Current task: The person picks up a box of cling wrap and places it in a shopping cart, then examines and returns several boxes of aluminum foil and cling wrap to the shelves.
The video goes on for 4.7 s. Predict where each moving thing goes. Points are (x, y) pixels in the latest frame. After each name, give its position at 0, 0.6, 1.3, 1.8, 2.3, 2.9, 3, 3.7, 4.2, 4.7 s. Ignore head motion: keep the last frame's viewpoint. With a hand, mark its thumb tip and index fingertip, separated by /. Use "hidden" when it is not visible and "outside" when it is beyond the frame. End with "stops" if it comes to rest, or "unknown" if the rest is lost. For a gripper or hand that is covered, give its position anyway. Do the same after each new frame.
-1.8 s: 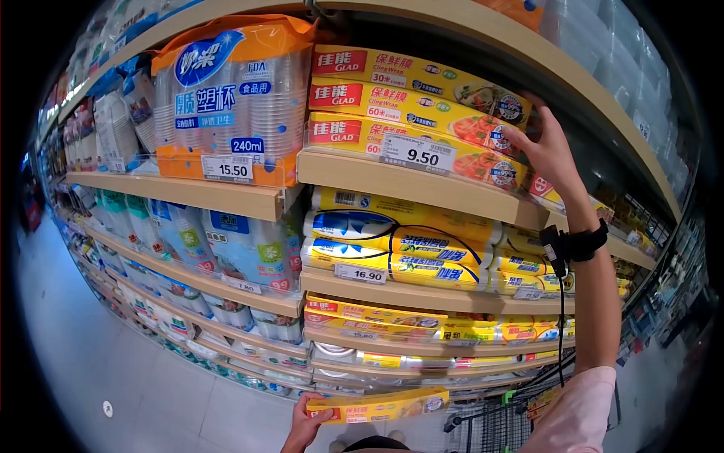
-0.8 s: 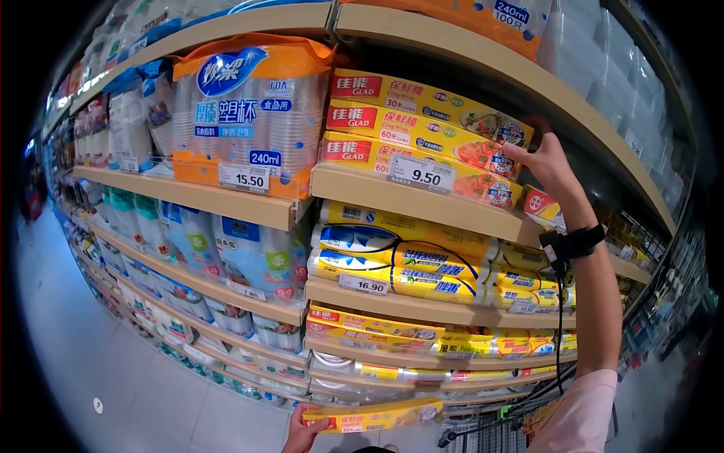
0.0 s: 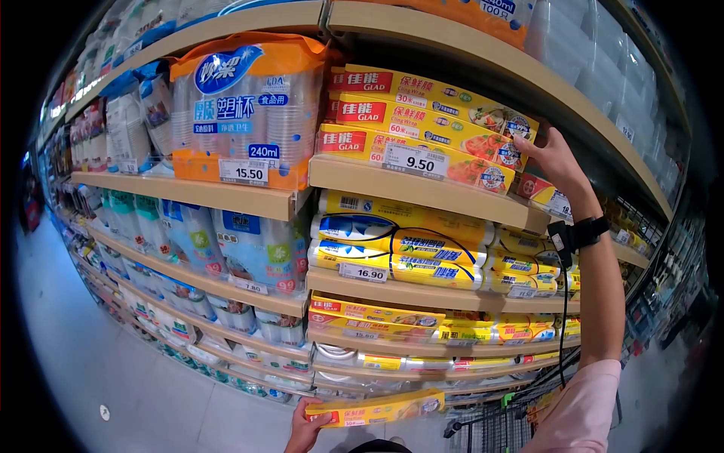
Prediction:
yellow Glad cling wrap box: (377, 409) (377, 409) (377, 408) (381, 406) (399, 342) (403, 332) (406, 333) (409, 325) (412, 330) (456, 378)
left hand: (329, 415)/(318, 403) (328, 415)/(317, 404) (329, 416)/(318, 404) (330, 411)/(320, 400) (302, 327)/(320, 326) (283, 314)/(320, 308) (283, 315)/(319, 311) (282, 328)/(299, 290) (300, 339)/(308, 312) (381, 376)/(397, 376)
right hand: (515, 136)/(524, 122) (514, 136)/(521, 121) (515, 142)/(524, 131) (565, 186)/(558, 200) (469, 352)/(474, 308) (477, 345)/(482, 303) (476, 343)/(482, 303) (478, 335)/(493, 297) (482, 347)/(493, 306) (510, 379)/(511, 364)

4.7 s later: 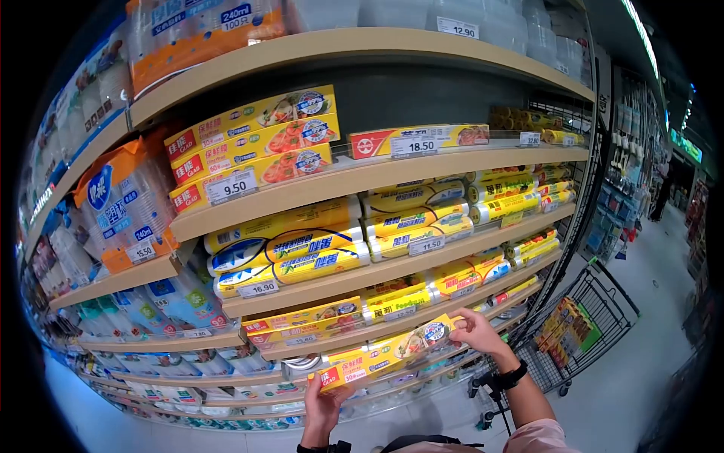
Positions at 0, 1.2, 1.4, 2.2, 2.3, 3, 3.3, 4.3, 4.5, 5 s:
yellow Glad cling wrap box: (385, 353) (439, 356) (449, 356) (427, 348) (426, 347) (440, 341) (444, 340) (448, 337) (450, 326) (457, 214)
yellow, red and silver aluminum foil box: (421, 140) (421, 140) (421, 140) (431, 124) (433, 122) (466, 103) (475, 122) (479, 122) (494, 116) (562, 122)
left hand: (310, 372)/(331, 368) (430, 393)/(429, 388) (410, 394)/(411, 388) (372, 385)/(378, 377) (372, 385)/(378, 376) (388, 381)/(394, 371) (393, 379)/(398, 369) (397, 376)/(401, 366) (407, 370)/(399, 359) (437, 246)/(409, 227)
right hand: (448, 337)/(446, 320) (528, 303)/(516, 296) (542, 223)/(535, 206) (480, 104)/(473, 103) (481, 103)/(478, 106) (523, 96)/(514, 108) (528, 100)/(523, 119) (533, 110)/(529, 126) (545, 115)/(539, 127) (599, 157)/(586, 160)

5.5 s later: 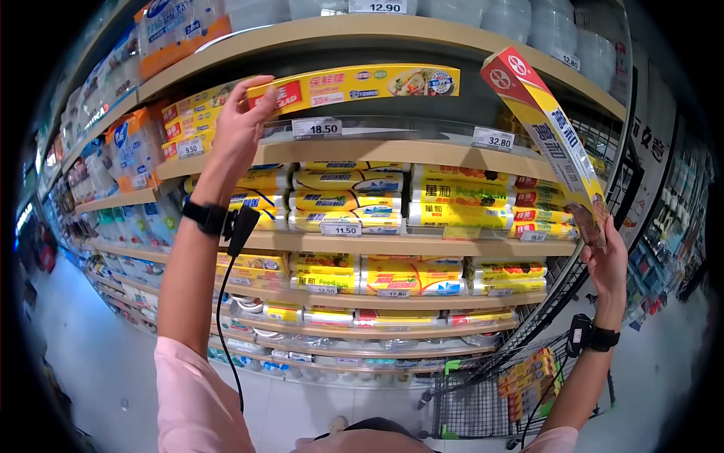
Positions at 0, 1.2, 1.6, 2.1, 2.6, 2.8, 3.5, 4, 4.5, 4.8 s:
yellow Glad cling wrap box: (353, 86) (425, 127) stops
yellow, red and silver aluminum foil box: (552, 142) (474, 138) (406, 107) (261, 109) (216, 99) (203, 101) (209, 97) (211, 94) (227, 88) (230, 92)
left hand: (269, 87)/(270, 79) (277, 115)/(275, 120) (161, 155)/(166, 156) (160, 141)/(159, 130) (174, 124)/(169, 124) (158, 105)/(178, 116) (167, 108)/(179, 113) (162, 97)/(184, 109) (170, 95)/(184, 110) (173, 101)/(189, 114)
right hand: (613, 217)/(594, 214) (569, 192)/(549, 192) (520, 150)/(498, 147) (323, 83)/(323, 96) (262, 58)/(269, 74) (250, 57)/(257, 72) (256, 52)/(265, 67) (261, 52)/(270, 67) (274, 51)/(282, 64) (281, 50)/(284, 65)

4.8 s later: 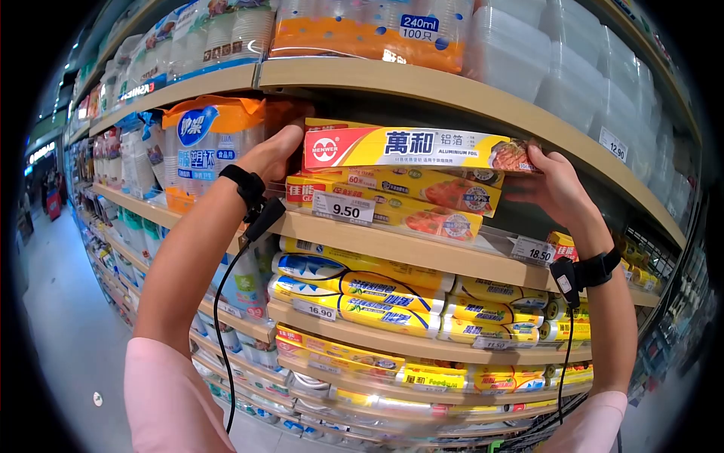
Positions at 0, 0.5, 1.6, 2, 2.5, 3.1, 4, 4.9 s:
yellow, red and silver aluminum foil box: (421, 148) (444, 152) (418, 158) (437, 163) (487, 180) (529, 196) (545, 197) (365, 158)
stack of yellow Glad cling wrap boxes: (396, 188) (386, 178) (404, 186) (427, 189) (471, 201) (524, 219) (530, 206) (530, 206)
left hand: (311, 113)/(328, 144) (301, 105)/(329, 133) (312, 129)/(331, 144) (332, 130)/(355, 149) (378, 123)/(402, 158) (448, 136)/(461, 173) (451, 142)/(429, 148) (280, 149)/(285, 125)
right hand: (531, 142)/(514, 156) (538, 149)/(526, 154) (521, 155)/(503, 167) (535, 157)/(518, 169) (575, 175)/(558, 190) (612, 195)/(593, 200) (632, 211)/(617, 216) (462, 181)/(468, 165)

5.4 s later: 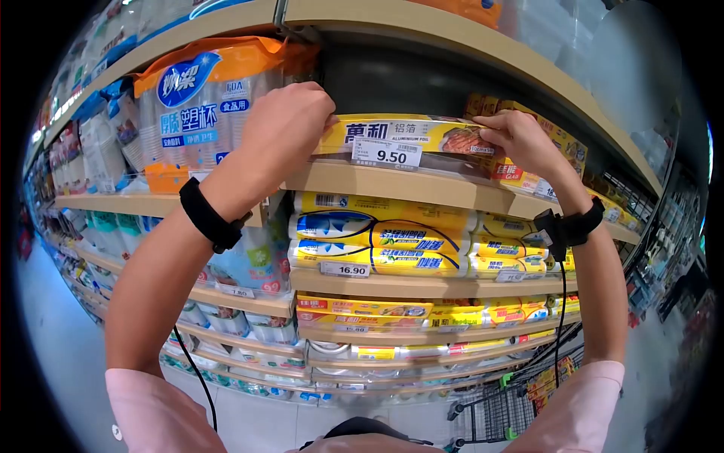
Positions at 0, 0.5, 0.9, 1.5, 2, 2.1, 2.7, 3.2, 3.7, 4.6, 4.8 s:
yellow Glad cling wrap box: (600, 204) (600, 204) (600, 204) (600, 204) (600, 204) (600, 204) (600, 204) (594, 202) (595, 202) (614, 178) (616, 176)
yellow, red and silver aluminum foil box: (402, 136) (409, 153) (411, 153) (394, 149) stops
left hand: (325, 117)/(323, 111) (331, 128)/(331, 125) (331, 139)/(338, 124) (377, 153)/(359, 128) (534, 317)/(531, 311) (524, 333)/(521, 329) (482, 383)/(479, 379) (456, 387)/(454, 383) (467, 375)/(462, 370) (514, 318)/(508, 308) (549, 241)/(545, 223)
right hand: (483, 135)/(477, 120) (492, 153)/(489, 153) (539, 270)/(538, 266) (532, 365)/(529, 363) (563, 366)/(560, 361) (567, 361)/(565, 354) (614, 196)/(612, 183) (599, 202)/(595, 188) (607, 205)/(598, 192) (621, 197)/(625, 171) (625, 197)/(629, 171)

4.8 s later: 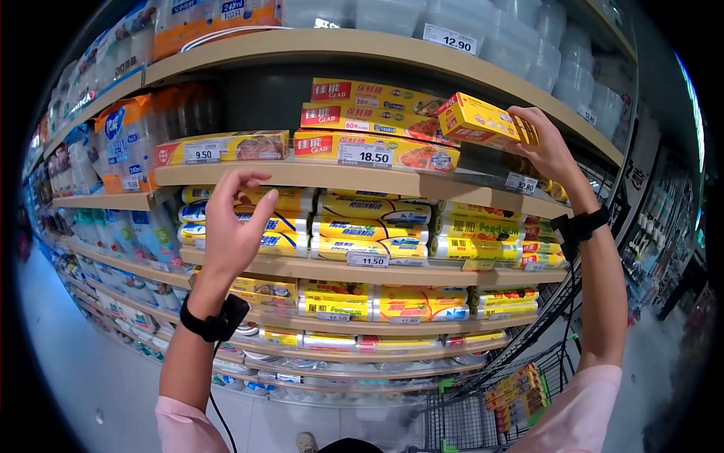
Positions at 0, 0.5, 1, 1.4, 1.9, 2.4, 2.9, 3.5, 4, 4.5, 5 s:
yellow Glad cling wrap box: (488, 122) (399, 120) (304, 129) (313, 127) (383, 125) (395, 134) (393, 134) (389, 132) (397, 133) (436, 141) (448, 145)
stack of yellow Glad cling wrap boxes: (380, 121) (380, 121) (380, 121) (380, 121) (380, 121) (380, 121) (385, 105) (382, 108) (390, 108) (429, 114) (442, 115)
left hand: (271, 196)/(265, 179) (313, 138)/(308, 90) (258, 153)/(257, 111) (249, 144)/(250, 107) (312, 130)/(309, 99) (285, 87)/(284, 99) (324, 76)/(325, 98) (301, 106)/(298, 122) (327, 103)/(322, 119) (374, 104)/(364, 122) (386, 95)/(369, 105)
right hand: (510, 148)/(509, 112) (438, 145)/(434, 107) (377, 143)/(380, 102) (469, 112)/(477, 121) (478, 108)/(474, 127) (460, 151)/(469, 129) (458, 145)/(462, 125) (460, 142)/(457, 135) (471, 143)/(474, 126) (503, 148)/(498, 134) (512, 153)/(514, 135)

